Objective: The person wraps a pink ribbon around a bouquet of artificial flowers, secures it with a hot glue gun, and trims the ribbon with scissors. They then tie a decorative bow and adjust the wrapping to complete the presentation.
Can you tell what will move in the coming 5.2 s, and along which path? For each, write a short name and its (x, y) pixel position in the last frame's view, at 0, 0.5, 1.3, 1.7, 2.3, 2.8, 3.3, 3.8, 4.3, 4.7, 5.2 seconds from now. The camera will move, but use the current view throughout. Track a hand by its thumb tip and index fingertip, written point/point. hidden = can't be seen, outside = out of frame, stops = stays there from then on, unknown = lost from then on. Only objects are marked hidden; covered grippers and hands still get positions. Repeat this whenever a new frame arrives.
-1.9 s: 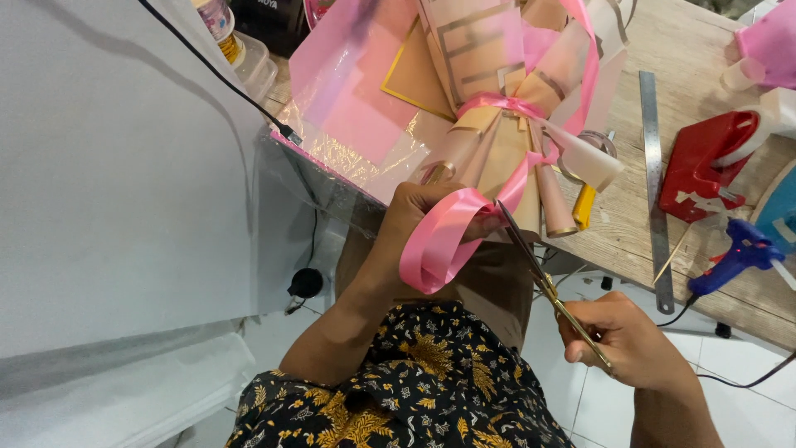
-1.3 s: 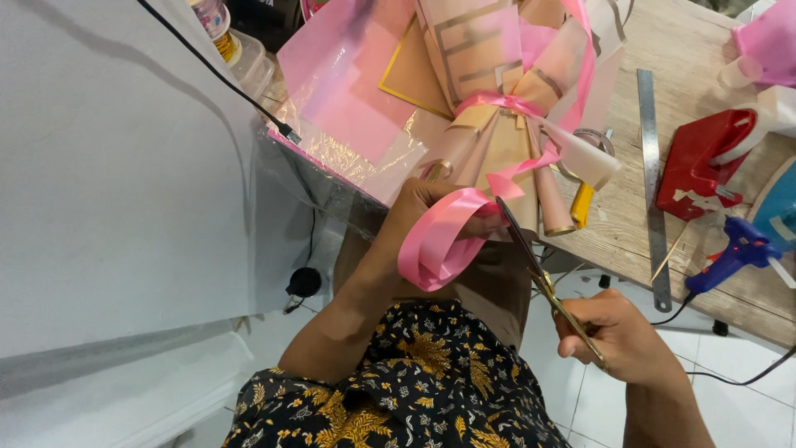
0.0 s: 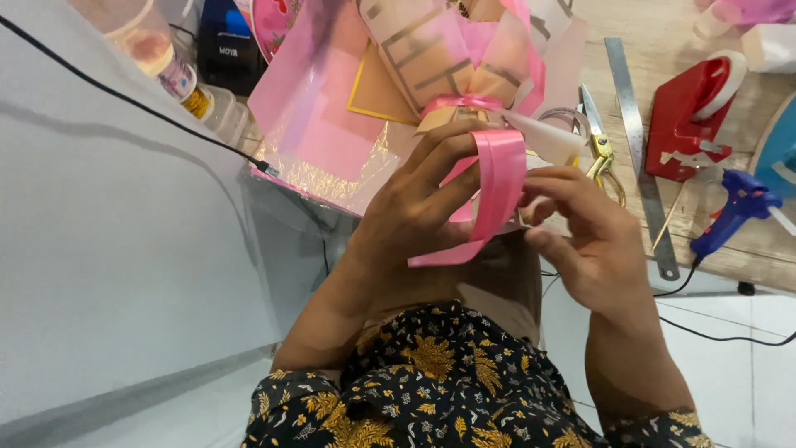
pink satin ribbon piece: (493, 199) (490, 181) (495, 191) (493, 192) (469, 195) (466, 198) (457, 189) (468, 187) (468, 189) (422, 196) (460, 247)
left hand: (510, 197)/(500, 161) (510, 227)/(490, 135) (487, 175)/(495, 162) (472, 171)/(490, 165) (490, 197)/(476, 175) (523, 274)/(493, 182) (488, 237)/(470, 143) (496, 239)/(486, 158) (476, 205)/(471, 147) (441, 286)/(412, 129) (462, 345)/(480, 206)
right hand: (531, 233)/(521, 183) (523, 221)/(509, 219) (485, 200)/(488, 176) (474, 192)/(471, 177) (487, 196)/(451, 184) (463, 235)/(461, 223) (439, 222)/(444, 209) (450, 201)/(468, 189) (452, 199)/(471, 168) (504, 220)/(500, 215) (495, 197)/(508, 144)

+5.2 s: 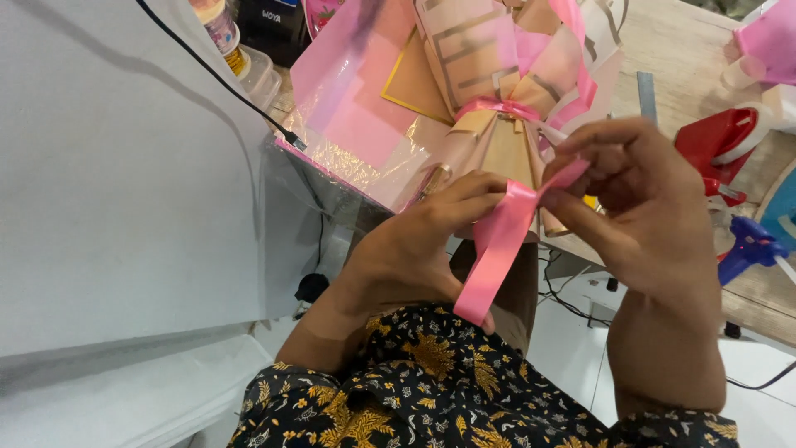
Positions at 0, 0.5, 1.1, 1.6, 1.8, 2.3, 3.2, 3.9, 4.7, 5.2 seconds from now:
pink satin ribbon piece: (500, 243) (484, 233) (487, 240) (487, 243) (487, 246) (493, 210) (485, 204) (477, 158) (486, 198) (490, 208)
left hand: (491, 338)/(525, 206) (491, 333)/(526, 206) (472, 327)/(514, 191) (483, 337)/(539, 203) (481, 343)/(534, 206) (499, 305)/(501, 175) (487, 291)/(494, 168) (475, 195)/(471, 118) (480, 210)/(490, 149) (517, 267)/(508, 162)
right hand: (542, 200)/(565, 149) (508, 225)/(500, 173) (542, 208)/(519, 213) (518, 186)/(520, 172) (528, 184)/(520, 177) (532, 208)/(532, 202) (633, 177)/(651, 167) (525, 296)/(531, 303) (482, 189)/(482, 196) (486, 201)/(483, 197)

